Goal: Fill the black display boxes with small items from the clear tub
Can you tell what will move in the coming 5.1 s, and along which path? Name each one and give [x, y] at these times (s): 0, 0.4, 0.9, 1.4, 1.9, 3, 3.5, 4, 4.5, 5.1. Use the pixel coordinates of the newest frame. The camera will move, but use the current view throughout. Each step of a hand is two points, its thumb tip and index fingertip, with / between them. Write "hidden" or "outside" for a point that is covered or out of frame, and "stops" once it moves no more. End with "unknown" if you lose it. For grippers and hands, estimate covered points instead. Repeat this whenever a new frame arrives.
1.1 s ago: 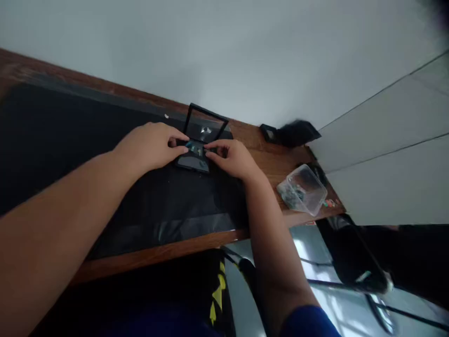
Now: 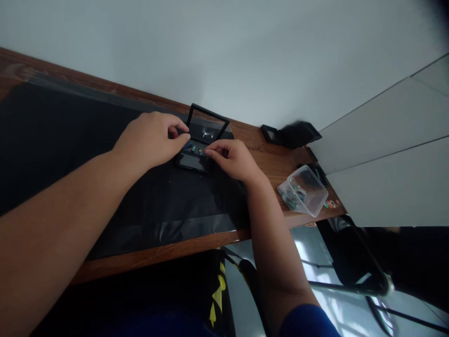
small silvery nail tip: hidden hidden hidden hidden hidden hidden hidden hidden [294, 188] [283, 172]
left hand: [187, 137]/[185, 134] [188, 139]/[187, 134] [181, 144]/[183, 137] [185, 152]/[190, 150] [186, 155]/[188, 155] [179, 148]/[185, 145] [184, 151]/[187, 147] [185, 149]/[185, 148] [190, 145]/[186, 145] [185, 153]/[189, 150]
right hand: [205, 152]/[204, 156] [206, 151]/[201, 152] [222, 134]/[216, 132] [311, 189]/[312, 192] [298, 197]/[299, 198] [310, 190]/[312, 191] [292, 192]/[292, 190] [295, 193]/[293, 193] [296, 189]/[297, 192] [285, 176]/[286, 177]

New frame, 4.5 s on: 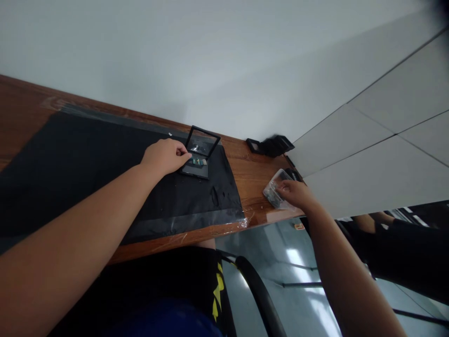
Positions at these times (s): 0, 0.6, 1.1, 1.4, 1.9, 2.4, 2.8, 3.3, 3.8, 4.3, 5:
small silvery nail tip: [276, 189] [263, 174] [200, 147] [205, 156] [199, 169] [193, 165] [190, 165] [188, 165] [188, 168] stops
left hand: [189, 156]/[185, 157] [186, 163]/[188, 161] [191, 162]/[187, 165] [191, 165]/[187, 168] [186, 167]/[183, 169] [188, 163]/[182, 166] [182, 165]/[182, 164] [184, 163]/[182, 162] [191, 156]/[179, 160] [195, 174]/[193, 168] [195, 164]/[193, 164]
right hand: [277, 190]/[278, 192] [265, 177]/[266, 178] [201, 148]/[201, 145] [208, 155]/[206, 156] [206, 168]/[201, 168] [202, 165]/[198, 167] [199, 167]/[195, 168] [194, 169]/[190, 168] [199, 173]/[190, 168] [213, 151]/[218, 155] [280, 198]/[279, 195]

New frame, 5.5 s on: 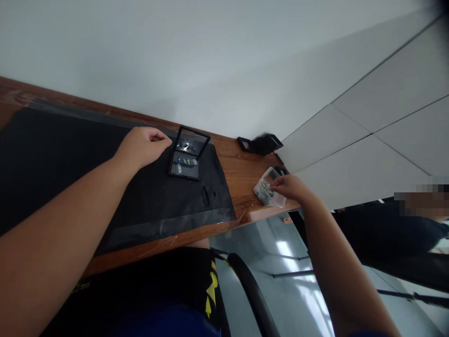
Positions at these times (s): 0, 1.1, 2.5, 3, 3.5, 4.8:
small dark blue nail tip: [270, 185] [190, 165] [182, 169] [186, 169] stops
small blue-gray nail tip: hidden hidden hidden hidden [272, 188] [219, 161]
left hand: [170, 143]/[169, 145] [173, 151]/[173, 152] [180, 167]/[171, 161] [179, 169]/[172, 166] [179, 172]/[174, 170] [182, 167]/[179, 162]
right hand: [271, 188]/[273, 191] [189, 165]/[191, 169] [185, 173]/[179, 169] [188, 171]/[186, 167] [274, 191]/[275, 186] [216, 160]/[225, 158]

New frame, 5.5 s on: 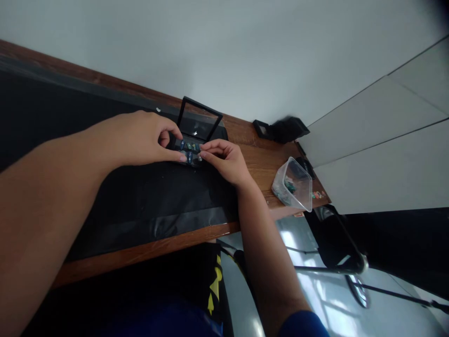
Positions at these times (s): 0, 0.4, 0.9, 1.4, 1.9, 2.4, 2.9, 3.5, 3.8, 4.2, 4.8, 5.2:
small pale glossy nail tip: hidden hidden hidden hidden hidden hidden hidden hidden [296, 181] [299, 160] [204, 131] [202, 141]
left hand: [186, 156]/[176, 141] [181, 153]/[174, 141] [182, 153]/[175, 143] [182, 151]/[176, 143] [182, 157]/[178, 146] [185, 156]/[182, 147] [185, 153]/[182, 146] [182, 146]/[180, 137] [181, 146]/[177, 138] [180, 153]/[174, 143] [178, 156]/[174, 146] [193, 154]/[189, 139]
right hand: [195, 157]/[200, 150] [194, 156]/[199, 148] [194, 164]/[196, 150] [195, 163]/[199, 150] [206, 158]/[212, 144] [285, 188]/[283, 189] unknown

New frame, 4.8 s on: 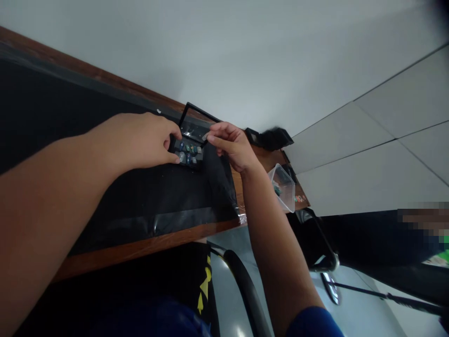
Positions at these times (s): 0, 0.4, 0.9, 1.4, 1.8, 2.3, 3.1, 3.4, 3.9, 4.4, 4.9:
small pale glossy nail tip: [206, 136] [203, 144] [199, 158] [198, 157] [196, 158] stops
small dark decorated nail tip: hidden hidden hidden hidden hidden hidden hidden hidden [271, 185] [254, 143] [207, 135]
left hand: [177, 157]/[172, 147] [192, 156]/[188, 142] [183, 157]/[178, 146] [183, 154]/[180, 149] [193, 161]/[185, 161] [189, 157]/[184, 159] [180, 145]/[178, 146] [188, 113]/[177, 132] [173, 100]/[179, 133] [191, 109]/[197, 133] [214, 133]/[205, 137]
right hand: [204, 136]/[208, 129] [204, 142]/[206, 137] [195, 157]/[199, 150] [197, 157]/[198, 150] [196, 159]/[198, 151] [193, 161]/[196, 151] [193, 163]/[194, 151] [284, 172]/[281, 168] [270, 188]/[269, 189] [251, 148]/[251, 148] [200, 134]/[202, 136]

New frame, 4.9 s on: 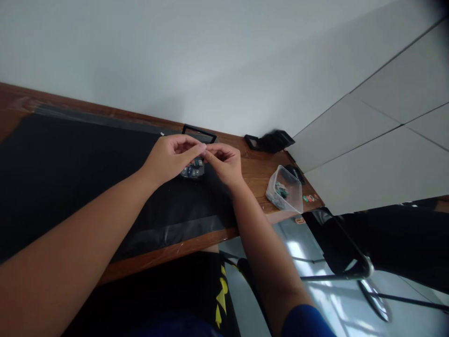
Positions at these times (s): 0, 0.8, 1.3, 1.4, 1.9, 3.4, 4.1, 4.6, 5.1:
small dark decorated nail tip: [204, 150] [202, 150] [205, 150] [206, 150] [207, 151] [201, 170] [201, 173] stops
left hand: [209, 148]/[204, 151] [205, 147]/[197, 135] [206, 147]/[197, 134] [207, 147]/[198, 136] [205, 144]/[202, 137] [177, 133]/[172, 130] [182, 148]/[179, 133] [181, 155]/[182, 141] [181, 155]/[182, 143]
right hand: [197, 151]/[200, 152] [200, 154]/[202, 150] [202, 152]/[203, 152] [202, 152]/[204, 151] [206, 152]/[205, 150] [198, 169]/[201, 166] [197, 177]/[202, 171] [209, 156]/[212, 159] [209, 153]/[221, 135]

